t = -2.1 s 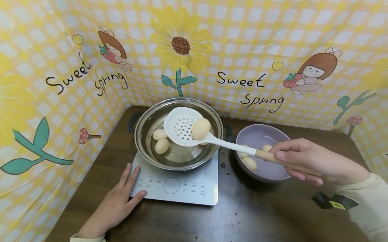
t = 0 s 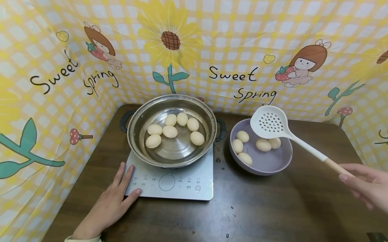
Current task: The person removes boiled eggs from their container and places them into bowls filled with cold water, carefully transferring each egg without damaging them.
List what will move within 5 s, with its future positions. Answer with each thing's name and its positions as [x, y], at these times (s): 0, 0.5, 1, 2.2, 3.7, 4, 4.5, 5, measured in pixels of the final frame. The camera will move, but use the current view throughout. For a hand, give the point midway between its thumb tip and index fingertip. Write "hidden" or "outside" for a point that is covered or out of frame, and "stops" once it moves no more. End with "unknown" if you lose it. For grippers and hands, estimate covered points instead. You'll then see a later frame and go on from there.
white slotted spoon with wooden handle: [305, 146] [304, 129] [256, 125] [217, 145] [211, 146] [219, 142] [245, 137] [272, 137]
boiled egg: [197, 138] [197, 138] [197, 138] [181, 156] [170, 145] [177, 139] [201, 128] [229, 120]
right hand: [330, 170] [335, 158] [291, 151] [249, 157] [238, 155] [246, 151] [275, 150] [305, 154]

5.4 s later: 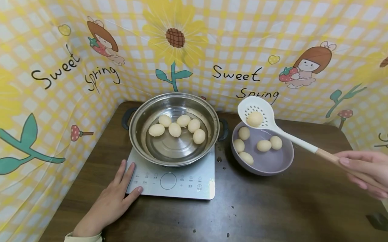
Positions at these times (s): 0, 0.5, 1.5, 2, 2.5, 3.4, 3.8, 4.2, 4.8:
white slotted spoon with wooden handle: [296, 141] [306, 147] [320, 135] [283, 130] [233, 127] [226, 140] [221, 141] [214, 144] [207, 146]
boiled egg: [255, 119] [268, 128] [255, 134] stops
boiled egg: [199, 136] [199, 136] [199, 136] [199, 136] [199, 136] [176, 156] [170, 157] [164, 154] [155, 146]
right hand: [327, 159] [333, 166] [343, 158] [311, 154] [269, 147] [261, 150] [253, 150] [243, 151] [234, 151]

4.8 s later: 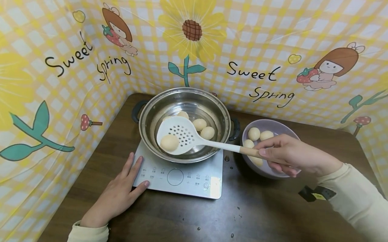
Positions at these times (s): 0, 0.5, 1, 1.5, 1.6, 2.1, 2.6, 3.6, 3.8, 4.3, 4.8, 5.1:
white slotted spoon with wooden handle: [219, 145] [227, 140] [252, 137] [296, 151] [302, 156] [312, 170] [330, 158] [264, 130] [251, 133] [237, 142] [228, 144] [221, 145]
boiled egg: [170, 143] [197, 129] [217, 118] [264, 126] [271, 129] [281, 146] [262, 145] stops
boiled egg: [207, 133] [207, 133] [207, 133] [207, 133] [207, 133] [207, 133] [207, 133] [207, 133] [207, 133] [196, 153] [183, 153] [179, 149]
right hand: [247, 152] [259, 152] [289, 155] [336, 175] [341, 180] [339, 196] [350, 187] [300, 158] [290, 154] [272, 157] [260, 156] [252, 158]

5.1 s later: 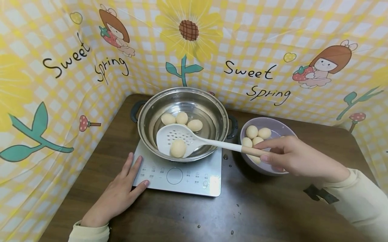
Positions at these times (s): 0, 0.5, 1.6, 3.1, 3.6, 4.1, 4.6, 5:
white slotted spoon with wooden handle: [219, 144] [219, 147] [238, 143] [322, 162] [333, 145] [286, 135] [230, 125] [224, 128]
boiled egg: [178, 149] [181, 149] [201, 128] [290, 140] [277, 142] stops
boiled egg: [195, 125] [195, 125] [195, 125] [195, 125] [195, 125] [195, 125] [195, 125] [204, 116]
right hand: [249, 155] [247, 156] [269, 160] [344, 188] [357, 178] [312, 164] [252, 147] [244, 146]

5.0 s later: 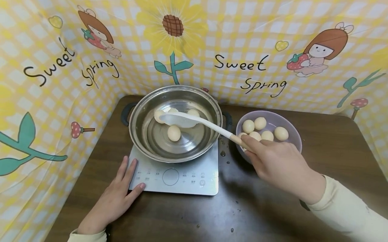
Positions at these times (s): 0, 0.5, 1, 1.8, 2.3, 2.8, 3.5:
white slotted spoon with wooden handle: [213, 126] [209, 134] [210, 142] [213, 146] [209, 147] [224, 139] [266, 130]
boiled egg: [174, 133] [171, 144] [172, 154] [170, 151] [164, 143] [180, 127] [231, 103]
right hand: [235, 145] [235, 152] [238, 158] [241, 157] [238, 156] [257, 152] [305, 152]

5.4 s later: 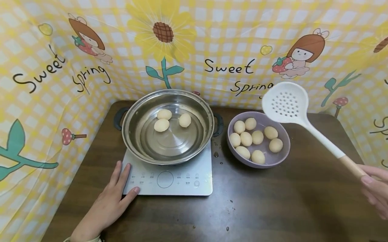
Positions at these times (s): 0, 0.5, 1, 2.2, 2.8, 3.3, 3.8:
white slotted spoon with wooden handle: [324, 141] [264, 126] [224, 116] [223, 133] [213, 144] [208, 145] [203, 148]
boiled egg: [185, 120] [185, 120] [185, 120] [187, 142] [181, 153] [169, 155] [163, 153]
right hand: [346, 169] [292, 152] [250, 137] [251, 148] [245, 156] [239, 156] [232, 156]

